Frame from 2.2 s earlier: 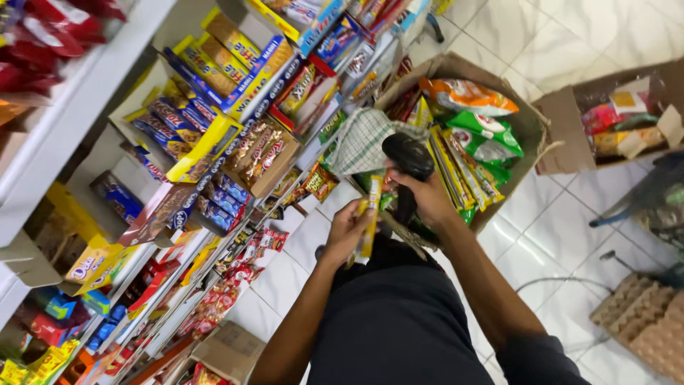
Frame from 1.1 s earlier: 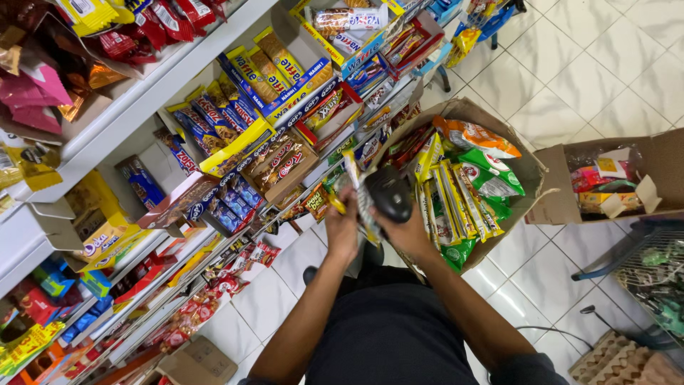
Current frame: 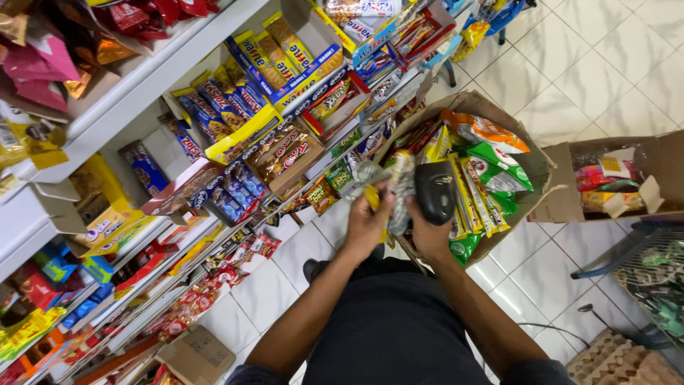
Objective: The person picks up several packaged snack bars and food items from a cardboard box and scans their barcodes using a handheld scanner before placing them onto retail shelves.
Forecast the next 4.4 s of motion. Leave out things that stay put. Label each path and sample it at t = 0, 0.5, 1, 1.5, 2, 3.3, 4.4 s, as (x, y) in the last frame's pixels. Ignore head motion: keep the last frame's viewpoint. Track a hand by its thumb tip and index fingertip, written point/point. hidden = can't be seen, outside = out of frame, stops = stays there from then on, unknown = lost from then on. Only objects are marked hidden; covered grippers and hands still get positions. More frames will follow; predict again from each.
black handheld barcode scanner: (434, 192) (397, 211) (378, 208) (418, 186) (432, 166) (316, 219) (258, 313)
green and white checkered cloth: (393, 192) (377, 193) (373, 176) (388, 195) (393, 176) stops
pair of yellow Chocolatos wafer sticks: (385, 192) (364, 190) (350, 169) (362, 213) (358, 205) (255, 257) (181, 316)
left hand: (392, 194)/(394, 183) (348, 179)/(372, 166) (353, 177)/(358, 173) (378, 198)/(376, 193) (361, 191)/(363, 183) (267, 246)/(269, 236) (204, 300)/(201, 292)
right hand: (407, 201)/(412, 196) (386, 228)/(398, 196) (374, 225)/(377, 201) (398, 198)/(403, 189) (415, 176)/(436, 165) (298, 238)/(300, 226) (245, 338)/(253, 327)

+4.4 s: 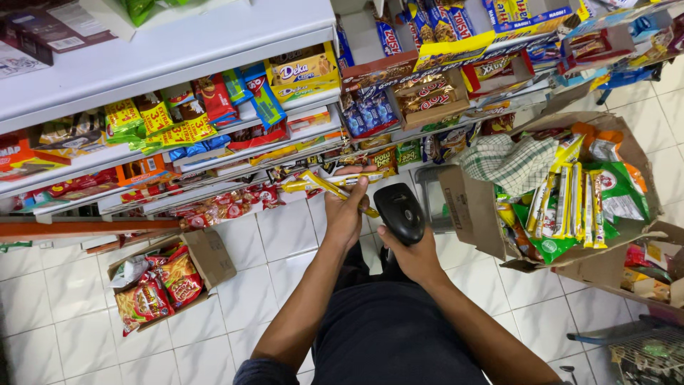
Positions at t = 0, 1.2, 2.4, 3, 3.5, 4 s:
black handheld barcode scanner: (400, 214) (403, 212) (441, 175) (464, 140) (510, 141) (496, 80)
pair of yellow Chocolatos wafer sticks: (333, 185) (363, 178) (394, 197) (405, 149) (439, 66) (426, 4)
left hand: (365, 179)/(360, 172) (369, 195)/(369, 186) (398, 226)/(393, 197) (368, 162)/(388, 140) (437, 79)/(464, 54) (388, 16)/outside
right hand: (379, 231)/(385, 226) (391, 231)/(399, 209) (410, 186)/(420, 176) (429, 158)/(438, 138) (457, 120)/(480, 96) (445, 61)/(473, 37)

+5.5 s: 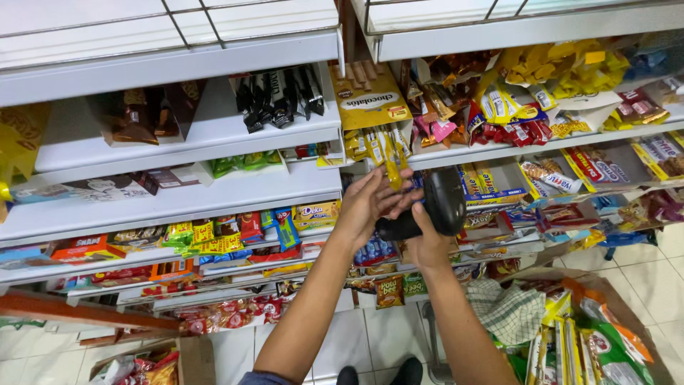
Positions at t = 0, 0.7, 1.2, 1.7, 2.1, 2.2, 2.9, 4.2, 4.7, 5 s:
black handheld barcode scanner: (438, 204) (431, 201) (489, 305) (552, 384) (546, 381) (550, 381) (554, 368) (517, 329) (514, 318) (508, 345)
green and white checkered cloth: (507, 310) (507, 310) (507, 310) (507, 310) (507, 310) (507, 310) (507, 310) (481, 311) (512, 290) (514, 315)
pair of yellow Chocolatos wafer sticks: hidden hidden hidden (524, 347) (524, 347) (524, 344) (520, 341) (450, 284) (476, 280) (497, 285)
left hand: (378, 168)/(396, 166) (371, 185)/(375, 172) (470, 302)/(474, 294) (519, 375)/(525, 364) (514, 379)/(522, 368) (521, 376)/(528, 367) (507, 358)/(517, 341) (464, 289)/(462, 287) (487, 286)/(492, 292) (508, 297)/(508, 300)
right hand: (414, 206)/(414, 198) (408, 204)/(406, 191) (474, 305)/(473, 298) (533, 382)/(536, 380) (530, 379)/(531, 372) (532, 379)/(535, 372) (532, 365)/(532, 362) (495, 333)/(498, 328) (496, 311)/(509, 308) (490, 338)/(509, 337)

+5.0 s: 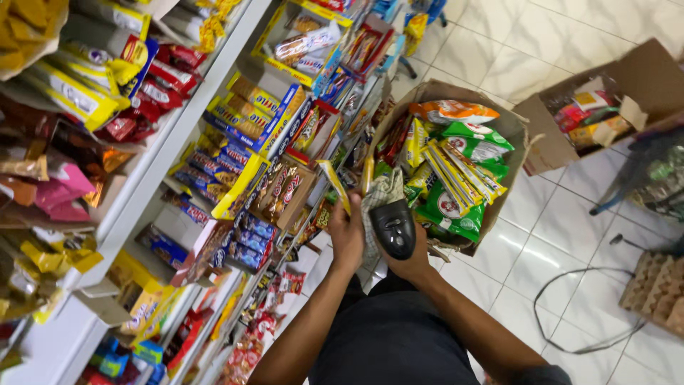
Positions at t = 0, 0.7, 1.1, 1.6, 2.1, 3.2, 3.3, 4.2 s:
black handheld barcode scanner: (393, 229) (454, 267) (467, 275) (451, 257) (438, 247) (380, 175) (371, 171) (267, 238)
green and white checkered cloth: (381, 198) (430, 237) (452, 232) (456, 214) (418, 244) (400, 161) stops
pair of yellow Chocolatos wafer sticks: (348, 187) (416, 209) (430, 215) (427, 212) (409, 218) (349, 211) (346, 215) (279, 273)
left hand: (357, 197)/(364, 193) (419, 219)/(419, 213) (433, 227)/(445, 218) (416, 221)/(438, 219) (411, 222)/(416, 232) (349, 210)/(349, 194) (347, 214)/(349, 198) (294, 284)/(291, 271)
right hand: (377, 238)/(389, 222) (425, 258)/(433, 257) (437, 261)/(448, 255) (427, 252)/(441, 247) (415, 254)/(426, 241) (364, 195)/(364, 181) (353, 189)/(359, 176) (260, 266)/(265, 250)

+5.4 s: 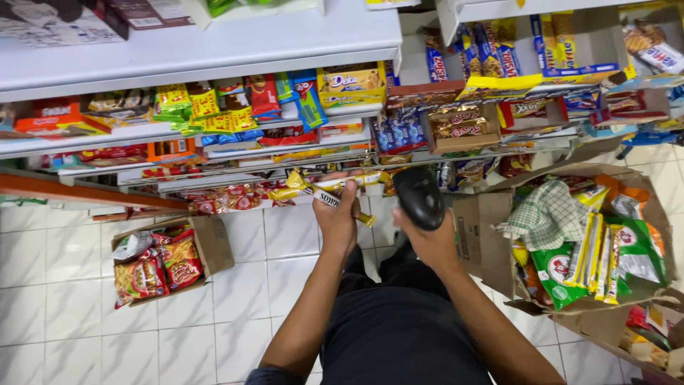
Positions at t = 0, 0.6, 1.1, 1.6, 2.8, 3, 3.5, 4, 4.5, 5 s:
black handheld barcode scanner: (419, 198) (412, 212) (407, 217) (400, 182) (389, 206) (386, 217) (393, 214) (424, 216) (433, 212) (435, 200)
pair of yellow Chocolatos wafer sticks: (329, 190) (322, 192) (340, 208) (347, 215) (339, 213) (341, 213) (338, 220) (378, 242) (390, 243) (393, 235)
left hand: (352, 183)/(344, 177) (342, 188)/(344, 189) (335, 197)/(355, 203) (372, 215)/(366, 206) (350, 221)/(347, 190) (349, 221)/(346, 192) (348, 225)/(343, 198) (387, 249)/(393, 227) (395, 256)/(399, 240) (402, 253)/(400, 247)
right hand: (395, 213)/(400, 210) (389, 230)/(400, 223) (384, 234)/(393, 222) (371, 197)/(379, 181) (379, 232)/(384, 217) (378, 243)/(385, 224) (380, 239)/(386, 225) (399, 237)/(403, 222) (405, 227)/(409, 215) (406, 221)/(414, 207)

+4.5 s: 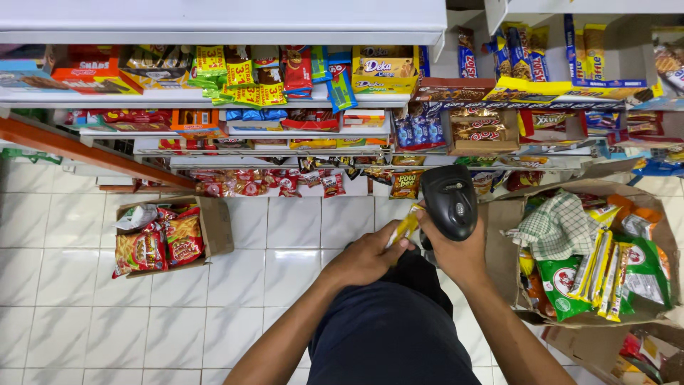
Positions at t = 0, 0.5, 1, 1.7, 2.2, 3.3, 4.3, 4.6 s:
black handheld barcode scanner: (449, 202) (454, 189) (507, 164) (566, 162) (574, 111) (573, 58) (586, 39) (543, 124)
pair of yellow Chocolatos wafer sticks: (403, 229) (407, 219) (432, 192) (516, 111) (534, 43) (523, 6) outside outside
left hand: (407, 242)/(410, 229) (414, 240)/(411, 236) (432, 212)/(438, 178) (503, 124)/(552, 104) (511, 54)/(589, 3) (532, 24)/outside (481, 21)/(498, 16) (483, 104)/(494, 101)
right hand: (419, 214)/(424, 203) (423, 207)/(432, 195) (466, 177)/(476, 163) (518, 169)/(543, 138) (522, 110)/(552, 86) (528, 69)/(548, 52) (571, 45)/(562, 13) (530, 124)/(519, 108)

